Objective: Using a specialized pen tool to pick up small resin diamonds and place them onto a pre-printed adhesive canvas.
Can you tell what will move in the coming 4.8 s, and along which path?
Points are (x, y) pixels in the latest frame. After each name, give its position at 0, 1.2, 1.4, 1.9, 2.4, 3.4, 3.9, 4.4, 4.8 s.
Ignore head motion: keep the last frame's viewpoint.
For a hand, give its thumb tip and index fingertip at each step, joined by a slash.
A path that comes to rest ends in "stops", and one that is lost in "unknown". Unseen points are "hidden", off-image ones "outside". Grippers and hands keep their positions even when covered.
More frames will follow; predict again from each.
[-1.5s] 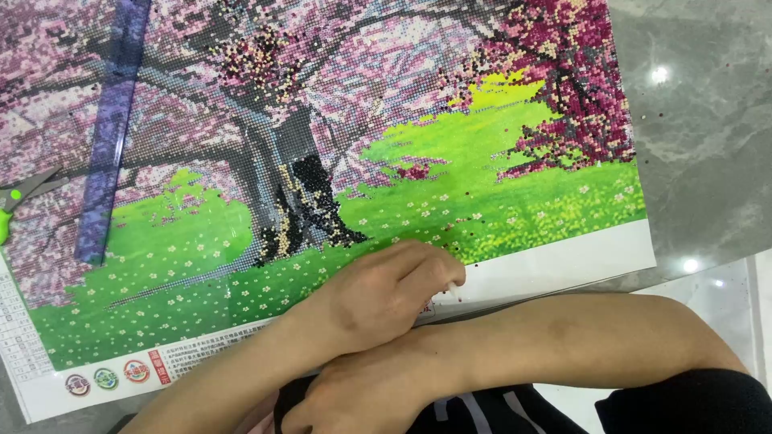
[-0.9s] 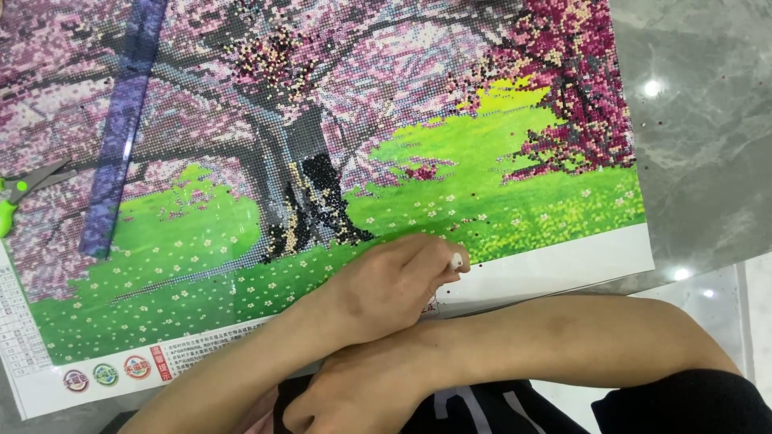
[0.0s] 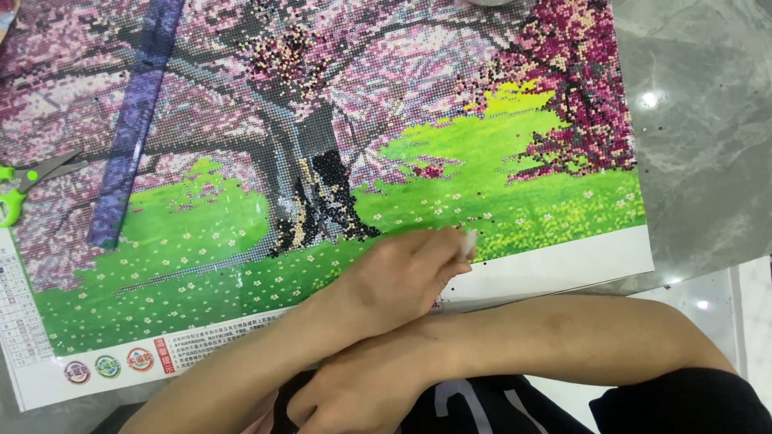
translucent white diamond painting pen: (468, 245) (280, 150) (312, 153) (365, 170) (367, 171) (291, 176) (312, 183) (440, 275) (459, 299)
left hand: (464, 263)/(460, 251) (324, 166)/(317, 151) (355, 163)/(349, 152) (394, 170)/(392, 159) (396, 173)/(395, 163) (339, 182)/(322, 168) (364, 197)/(354, 184) (441, 281)/(442, 275) (439, 303)/(459, 290)
right hand: (345, 433)/(330, 429) (535, 132)/(547, 74) (516, 99)/(536, 60) (500, 81)/(524, 53) (490, 84)/(513, 55) (424, 199)/(425, 154) (428, 203)/(427, 164) (438, 162)/(449, 121) (431, 166)/(442, 123)

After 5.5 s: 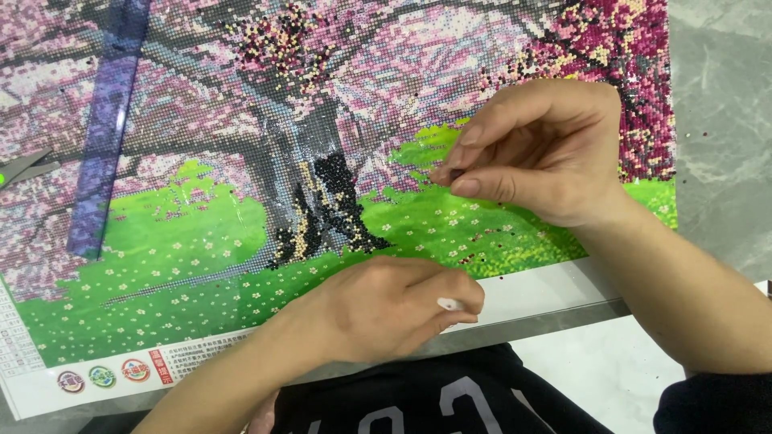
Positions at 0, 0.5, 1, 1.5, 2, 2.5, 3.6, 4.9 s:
translucent white diamond painting pen: (450, 305) (316, 300) (295, 209) (307, 199) (330, 327) (365, 349) (266, 240) (265, 229)
left hand: (469, 316)/(467, 310) (387, 320)/(384, 325) (350, 235)/(328, 212) (361, 225)/(342, 204) (388, 307)/(353, 323) (404, 328)/(407, 287) (333, 234)/(291, 220) (328, 235)/(297, 218)
right hand: (454, 192)/(471, 143) (454, 183)/(464, 149) (455, 176)/(461, 165) (441, 251)/(431, 223) (462, 245)/(455, 226) (467, 254)/(457, 236) (445, 274)/(413, 190) (446, 256)/(411, 159)

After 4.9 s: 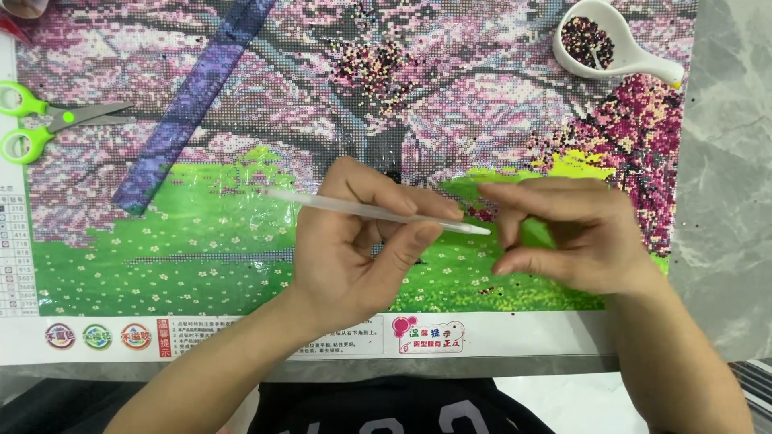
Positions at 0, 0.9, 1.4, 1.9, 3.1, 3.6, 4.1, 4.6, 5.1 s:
translucent white diamond painting pen: (378, 212) (425, 199) (424, 196) (420, 185) (430, 169) (430, 210) (485, 279) (489, 276) (467, 231)
left hand: (431, 229)/(406, 209) (454, 209)/(444, 201) (455, 210)/(445, 201) (454, 202)/(442, 195) (458, 198)/(450, 185) (463, 231)/(462, 225) (494, 283)/(502, 277) (496, 282)/(502, 277) (501, 262)/(489, 251)
right hand: (494, 275)/(487, 186) (491, 238)/(480, 216) (491, 237)/(478, 216) (490, 237)/(476, 217) (490, 239)/(472, 216) (494, 236)/(472, 210) (498, 214)/(495, 200) (497, 213)/(501, 205) (501, 213)/(502, 202)

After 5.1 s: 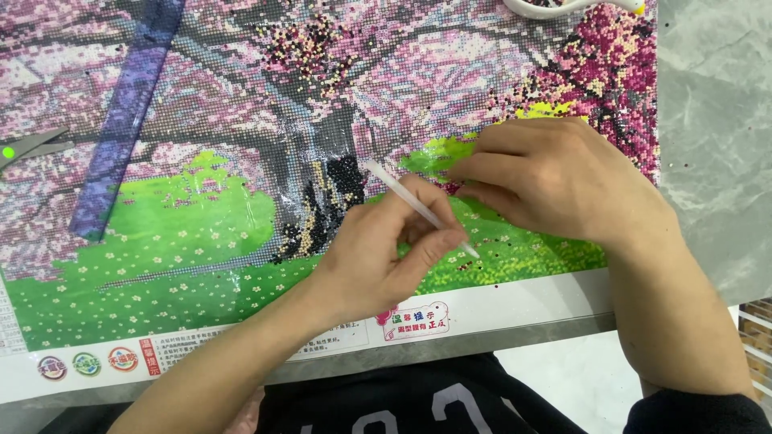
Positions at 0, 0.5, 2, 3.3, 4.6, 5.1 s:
translucent white diamond painting pen: (422, 210) (379, 200) (391, 191) (388, 215) (397, 228) (401, 232)
left hand: (462, 238)/(449, 228) (405, 227)/(398, 213) (417, 195)/(412, 190) (430, 234)/(426, 218) (425, 244)/(420, 233) (424, 244)/(417, 235)
right hand: (461, 185)/(460, 172) (456, 192)/(460, 178) (449, 185)/(454, 175) (502, 299)/(477, 276) (496, 290)/(443, 255) (493, 290)/(443, 256)

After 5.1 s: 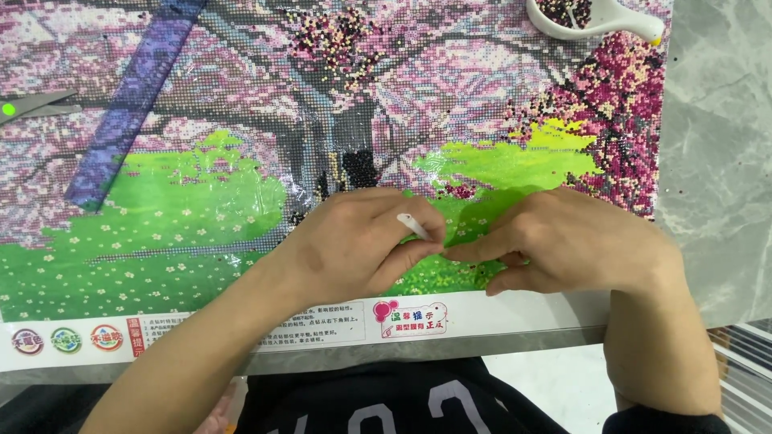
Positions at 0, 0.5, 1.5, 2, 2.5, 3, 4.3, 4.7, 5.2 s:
translucent white diamond painting pen: (417, 229) (426, 234) (447, 234) (407, 204) (374, 168) (403, 180) (407, 179) (404, 179) (396, 174)
left hand: (438, 243)/(433, 233) (444, 250)/(441, 238) (450, 246)/(442, 241) (427, 235)/(434, 207) (418, 198)/(408, 181) (428, 196)/(423, 185) (429, 194)/(423, 188) (430, 193)/(420, 185) (426, 192)/(418, 179)
right hand: (494, 295)/(447, 258) (490, 291)/(452, 258) (498, 300)/(461, 268) (489, 282)/(461, 257) (485, 270)/(455, 236) (471, 256)/(438, 210) (472, 257)/(440, 210) (472, 254)/(441, 209) (475, 250)/(442, 205)

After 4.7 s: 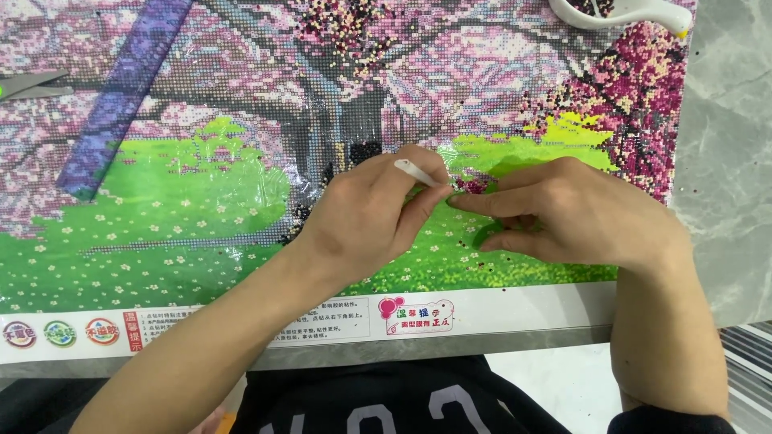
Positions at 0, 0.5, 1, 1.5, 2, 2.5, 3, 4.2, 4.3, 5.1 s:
translucent white diamond painting pen: (417, 174) (408, 168) (407, 169) (417, 172) (421, 157) (422, 153) (423, 156) (386, 213) (385, 210) (381, 208)
left hand: (444, 189)/(434, 181) (439, 188)/(432, 174) (436, 186)/(428, 174) (447, 182)/(434, 171) (446, 178)/(436, 164) (445, 179)/(435, 165) (441, 179)/(433, 166) (435, 252)/(440, 229) (433, 248)/(437, 225) (432, 258)/(440, 236)
right hand: (483, 252)/(452, 205) (486, 248)/(453, 200) (485, 245)/(453, 198) (485, 250)/(450, 199) (485, 248)/(457, 202) (483, 247)/(455, 202) (482, 249)/(451, 202) (490, 283)/(490, 187) (487, 279)/(488, 184) (505, 274)/(524, 204)

